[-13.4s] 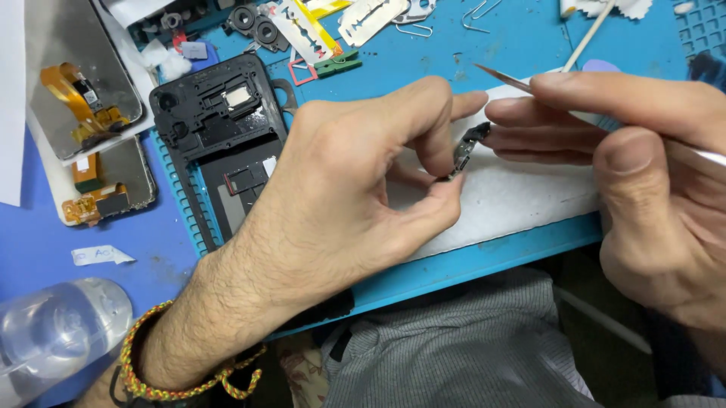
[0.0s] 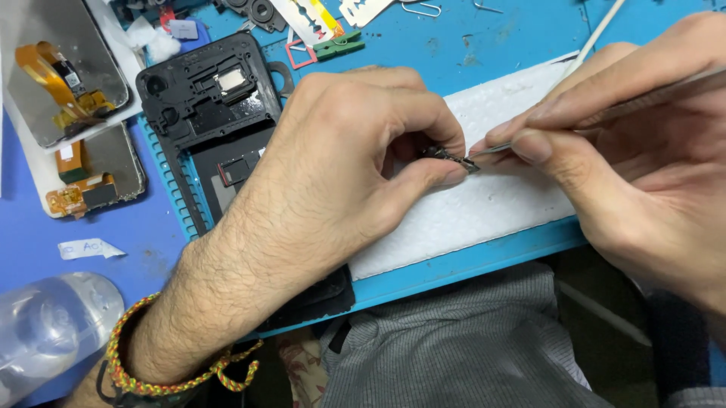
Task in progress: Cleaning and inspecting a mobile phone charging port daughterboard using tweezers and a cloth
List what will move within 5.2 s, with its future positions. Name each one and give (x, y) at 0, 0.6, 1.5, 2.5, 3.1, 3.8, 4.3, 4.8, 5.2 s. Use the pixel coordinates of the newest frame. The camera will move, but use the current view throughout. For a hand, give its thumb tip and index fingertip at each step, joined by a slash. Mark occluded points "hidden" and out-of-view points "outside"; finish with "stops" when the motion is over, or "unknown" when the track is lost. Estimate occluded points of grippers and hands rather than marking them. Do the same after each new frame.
small charging port daughterboard: (450, 158) (488, 153) (467, 146) (450, 176) stops
flat silver metal hand tool: hidden (661, 117) (694, 62) (602, 144) stops
clear plastic spray bottle: (54, 331) (54, 331) (54, 331) (54, 331) (54, 331) (54, 331) outside outside outside
left hand: (463, 174)/(451, 163) (490, 140)/(490, 147) (497, 158)/(483, 143) (477, 133)/(443, 143) unknown

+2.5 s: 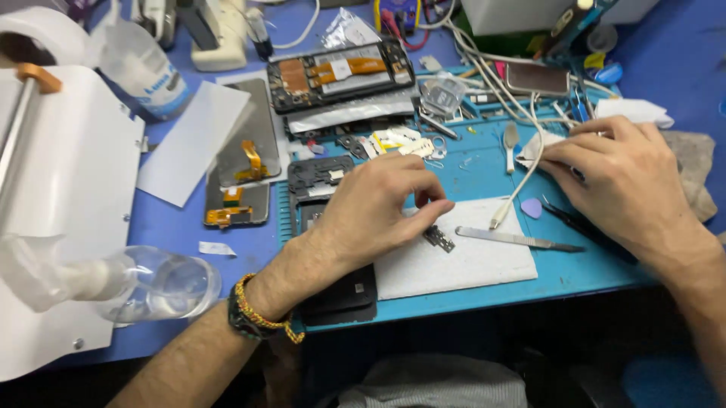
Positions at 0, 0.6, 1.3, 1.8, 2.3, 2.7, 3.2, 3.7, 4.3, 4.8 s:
white zigzag-edged cleaning cloth: (542, 148) (567, 226) outside outside outside outside outside outside (383, 380) (562, 256)
clear plastic spray bottle: (147, 284) (147, 284) (147, 284) (150, 280) outside outside outside (162, 257) (157, 271) (157, 271)
left hand: (448, 203)/(434, 207) (494, 244)/(494, 195) outside outside outside outside outside outside (371, 387)/(367, 363) (445, 236)/(452, 212)
right hand: (546, 159)/(552, 154) (583, 212)/(567, 179) outside outside outside outside outside (75, 271)/(68, 254) (389, 392)/(387, 362) (549, 250)/(557, 223)

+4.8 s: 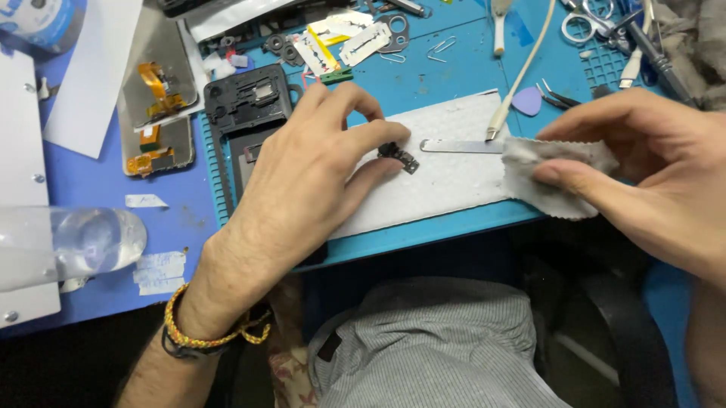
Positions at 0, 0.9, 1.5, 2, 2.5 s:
small charging port daughterboard: (398, 156) (392, 174) (382, 177) hidden hidden
white zigzag-edged cleaning cloth: (552, 176) (429, 139) (426, 148) stops
left hand: (394, 165)/(399, 132) (400, 175)/(370, 169) (383, 166)/(373, 167) (386, 153)/(389, 169) (384, 171)/(388, 170)
right hand: (538, 168)/(550, 129) (412, 131)/(397, 117) (411, 142)/(403, 119) (416, 138)/(407, 119) (508, 124)/(526, 103)

